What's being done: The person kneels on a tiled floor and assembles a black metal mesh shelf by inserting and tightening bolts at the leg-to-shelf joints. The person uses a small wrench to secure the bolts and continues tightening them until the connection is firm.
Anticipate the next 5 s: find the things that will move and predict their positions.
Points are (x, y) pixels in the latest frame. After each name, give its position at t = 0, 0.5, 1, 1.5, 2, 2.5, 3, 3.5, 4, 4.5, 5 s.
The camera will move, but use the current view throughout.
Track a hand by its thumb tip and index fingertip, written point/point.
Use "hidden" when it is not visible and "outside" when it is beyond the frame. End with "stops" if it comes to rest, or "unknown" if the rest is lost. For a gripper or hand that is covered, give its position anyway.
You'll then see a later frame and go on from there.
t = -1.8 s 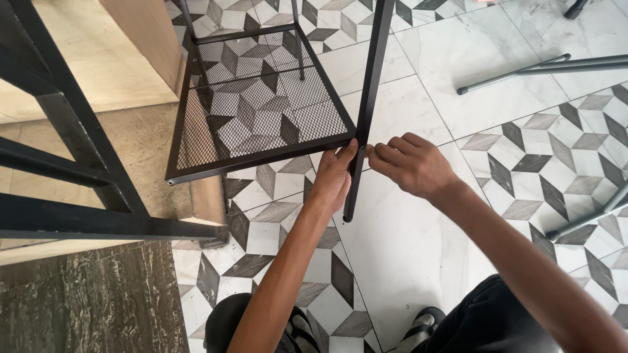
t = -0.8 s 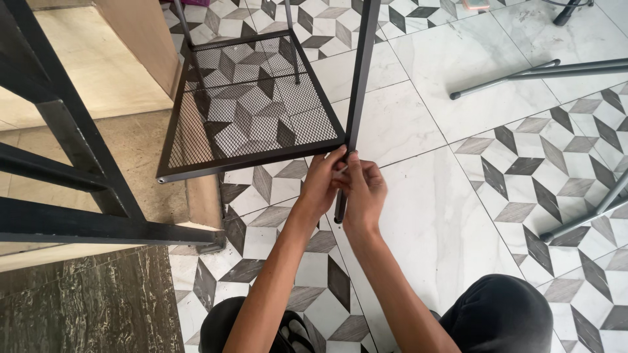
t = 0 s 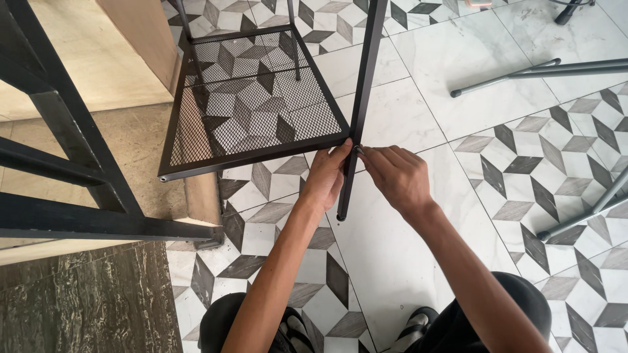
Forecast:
small silver hex wrench: (361, 149) (360, 149) (361, 149) (355, 149) (340, 159) (362, 153) (358, 150) (359, 149) (360, 149) (353, 155) (349, 161)
left hand: (350, 140)/(355, 146) (351, 141)/(354, 148) (351, 142)/(354, 149) (345, 143)/(350, 138) (334, 140)/(348, 150) (348, 143)/(353, 144) stops
right hand: (361, 156)/(367, 153) (364, 153)/(369, 154) (368, 155)/(368, 153) (353, 153)/(359, 159) (359, 151)/(351, 154) (364, 157)/(367, 152) (359, 156)/(366, 156) (361, 155)/(367, 151) (372, 159)/(363, 156) (356, 150)/(353, 165) (357, 155)/(350, 156)

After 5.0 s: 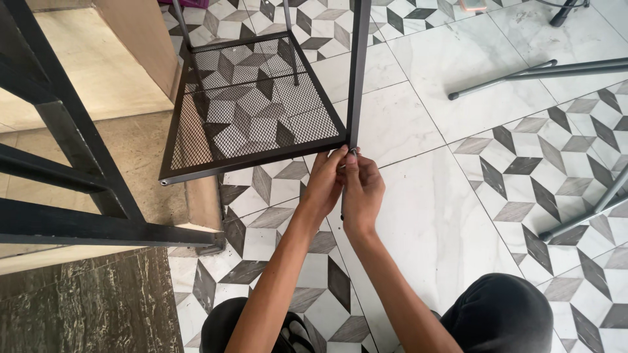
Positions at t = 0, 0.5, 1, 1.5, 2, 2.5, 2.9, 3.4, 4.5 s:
small silver hex wrench: (345, 163) (361, 168) (355, 150) (352, 149) (346, 170) (356, 160) (357, 154) (356, 152) (368, 164)
right hand: (353, 157)/(346, 158) (362, 159)/(364, 157) (357, 156)/(360, 152) (350, 152)/(356, 157) (360, 155)/(355, 167) (358, 160)/(358, 161) (358, 155)/(359, 149) (357, 157)/(361, 155) (357, 156)/(364, 156)

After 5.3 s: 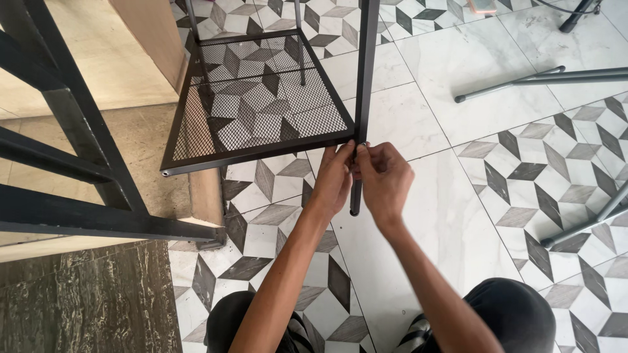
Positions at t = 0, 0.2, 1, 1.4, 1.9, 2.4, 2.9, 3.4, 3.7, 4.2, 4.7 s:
small silver hex wrench: (363, 147) (349, 161) (365, 147) (365, 150) (365, 148) (368, 148) (363, 146) (359, 153) (359, 152) (350, 167) (352, 169)
left hand: (352, 142)/(358, 132) (345, 140)/(359, 146) (355, 140)/(361, 144) (358, 141)/(364, 143) (358, 141)/(361, 147) (359, 140)/(363, 143) (351, 142)/(357, 134) (351, 141)/(358, 136) (350, 142)/(359, 140) (351, 144)/(368, 145) (355, 150)/(365, 160)
right hand: (363, 147)/(361, 158) (365, 146)/(360, 154) (367, 150)/(370, 147) (366, 156)/(371, 153) (368, 154)/(371, 150) (375, 154)/(370, 150) (361, 147)/(363, 158) (360, 153)/(354, 161) (359, 154)/(354, 170) (364, 152)/(345, 167) (370, 157)/(349, 166)

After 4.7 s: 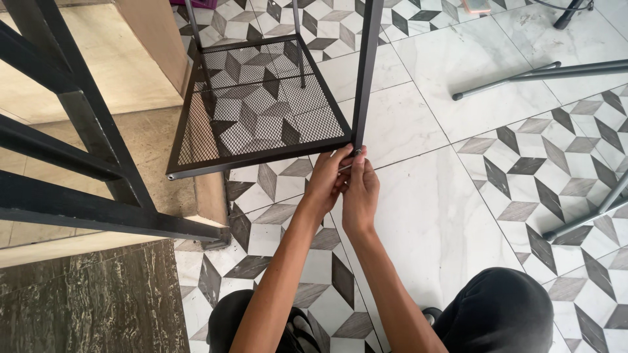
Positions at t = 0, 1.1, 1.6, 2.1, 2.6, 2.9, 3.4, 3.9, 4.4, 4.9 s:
black metal mesh shelf with legs: (256, 106) (255, 109) (256, 113) (260, 111) (264, 117) (265, 118) (267, 116) (264, 118) (269, 120) (262, 119)
small silver hex wrench: (345, 168) (359, 155) (361, 157) (354, 173) (364, 166) (370, 164) (371, 168) (357, 178) (370, 165) (374, 161)
small dark bolt: hidden (357, 152) (360, 154) (362, 158) (364, 163) (369, 161) (371, 164) (372, 162) (374, 160) (369, 158)
left hand: (349, 149)/(358, 158) (353, 144)/(360, 149) (352, 151)/(359, 146) (344, 147)/(366, 155) (357, 152)/(364, 152) (331, 141)/(364, 150) (344, 149)/(365, 155) (343, 152)/(363, 161) (366, 153)/(372, 158) (358, 150)/(363, 149)
right hand: (363, 156)/(343, 165) (360, 161)/(368, 162) (362, 160)/(362, 176) (365, 161)/(349, 176) (365, 168)/(355, 183) (372, 165)/(369, 181) (374, 167)/(358, 185) (373, 170)/(356, 180) (377, 165)/(361, 175) (375, 163)/(378, 162)

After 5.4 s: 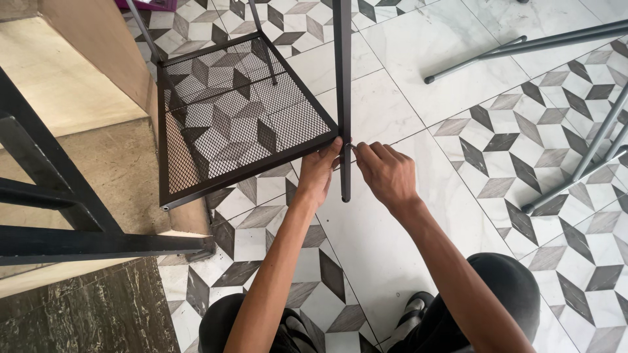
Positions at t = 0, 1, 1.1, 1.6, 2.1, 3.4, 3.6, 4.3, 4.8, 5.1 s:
black metal mesh shelf with legs: (235, 118) (243, 122) (242, 122) (246, 124) (253, 132) (267, 115) stops
small silver hex wrench: (353, 147) (353, 146) (351, 146) hidden hidden (357, 182) (368, 169) hidden hidden hidden
left hand: (342, 142)/(345, 145) (345, 143)/(346, 144) (345, 143)/(345, 145) (342, 147)/(348, 163) (358, 159)/(360, 166) (346, 178)/(350, 180) (358, 163)/(363, 170) (412, 102)/(407, 109) (461, 49)/(456, 55) (469, 28)/(464, 39)
right hand: (357, 151)/(365, 155) (352, 150)/(363, 158) (352, 151)/(362, 163) (353, 155)/(343, 171) (369, 159)/(361, 169) (372, 163)/(361, 173) (382, 153)/(366, 163) (424, 92)/(406, 102) (459, 46)/(448, 61) (471, 24)/(458, 43)

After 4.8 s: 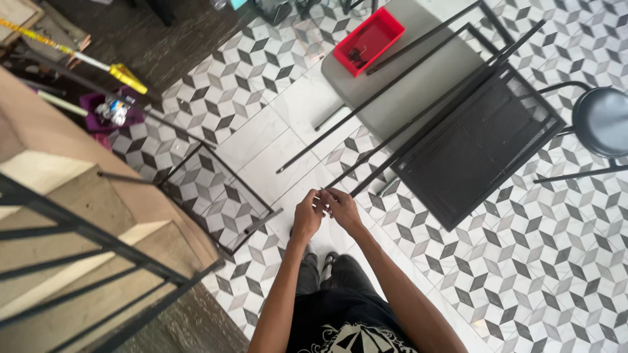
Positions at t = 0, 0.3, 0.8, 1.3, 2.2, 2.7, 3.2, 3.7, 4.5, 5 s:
long black metal leg tube: (446, 110) (446, 110) (446, 110) (446, 110) (446, 110) (446, 121) (451, 123) (415, 187) (356, 194) (300, 227)
small dark bolt: hidden hidden hidden (335, 152) (377, 212) (386, 208) (394, 205) (403, 202) (353, 226) (318, 275)
left hand: (325, 197)/(324, 198) (325, 187)/(325, 190) (309, 170)/(309, 176) (314, 182)/(311, 188) (343, 242)/(340, 226) (345, 230)/(335, 221) (354, 206)/(340, 210) (353, 239)/(343, 239) (335, 251)/(331, 260) (295, 273)/(305, 276)
right hand: (324, 192)/(322, 193) (326, 183)/(324, 186) (335, 159)/(337, 157) (334, 153)/(343, 150) (372, 206)/(373, 210) (361, 210)/(361, 213) (416, 168)/(412, 165) (404, 206)/(398, 203) (356, 232)/(347, 217) (319, 280)/(318, 277)

